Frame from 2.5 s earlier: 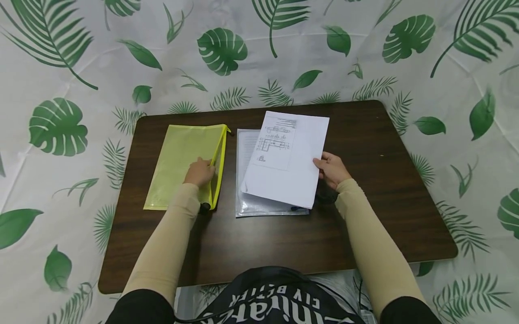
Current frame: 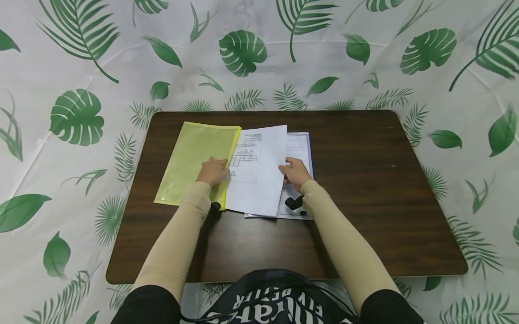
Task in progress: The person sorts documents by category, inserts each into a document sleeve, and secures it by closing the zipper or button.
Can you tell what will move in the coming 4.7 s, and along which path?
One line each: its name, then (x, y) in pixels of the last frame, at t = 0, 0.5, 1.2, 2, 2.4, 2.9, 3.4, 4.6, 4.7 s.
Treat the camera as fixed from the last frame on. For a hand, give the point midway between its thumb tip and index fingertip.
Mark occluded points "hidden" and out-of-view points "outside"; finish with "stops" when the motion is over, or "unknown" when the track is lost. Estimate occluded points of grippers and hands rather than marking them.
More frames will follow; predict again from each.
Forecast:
white printed document with diagram: (255, 169) (248, 170) (248, 171) (243, 170) (242, 169) (240, 170) (236, 170) (230, 168) (229, 168)
right hand: (284, 161) (277, 159) (280, 169) (274, 168) (273, 168) (270, 170) (267, 169) (258, 169) (258, 169)

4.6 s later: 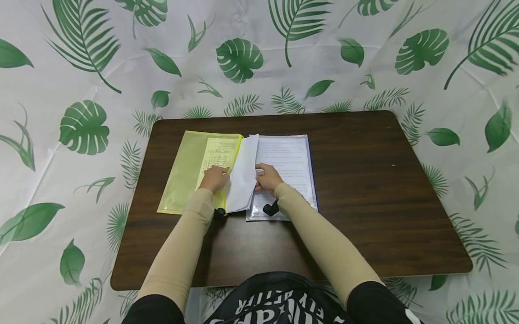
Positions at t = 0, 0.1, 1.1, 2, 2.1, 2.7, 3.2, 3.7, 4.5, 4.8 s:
white printed document with diagram: (230, 172) (229, 172) (219, 173) (211, 172) (211, 172) (210, 170) (209, 170) (205, 169) stops
right hand: (258, 172) (257, 172) (250, 173) (246, 173) (246, 173) (244, 172) (241, 171) (237, 172) stops

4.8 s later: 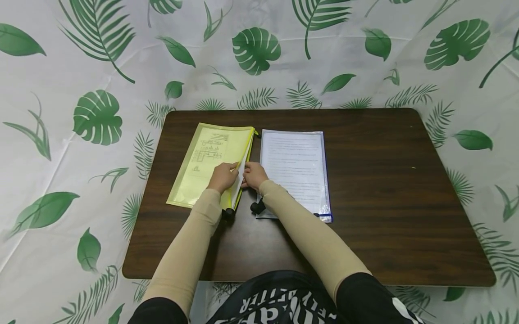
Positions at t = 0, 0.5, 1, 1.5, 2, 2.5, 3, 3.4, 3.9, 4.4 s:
yellow zippered document sleeve: (212, 166) (212, 167) (210, 168) (211, 168) (214, 171) (219, 174) stops
left hand: (241, 166) (239, 166) (237, 168) (238, 167) (239, 135) (258, 134) (256, 135) stops
right hand: (246, 168) (251, 157) (252, 130) (257, 138) (259, 140) (260, 139) (258, 145) (257, 150) (255, 157) (254, 162)

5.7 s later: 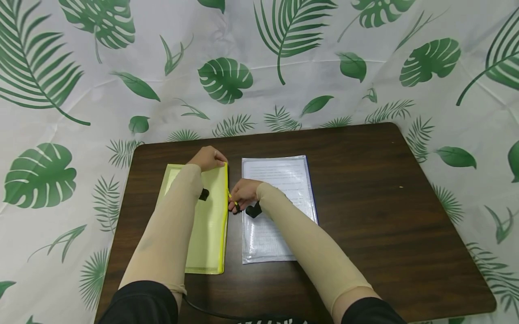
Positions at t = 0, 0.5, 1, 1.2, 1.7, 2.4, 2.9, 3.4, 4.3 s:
right hand: (232, 203) (232, 206) (231, 214) (231, 216) (231, 222) (231, 232) (233, 241) (233, 247) (235, 261)

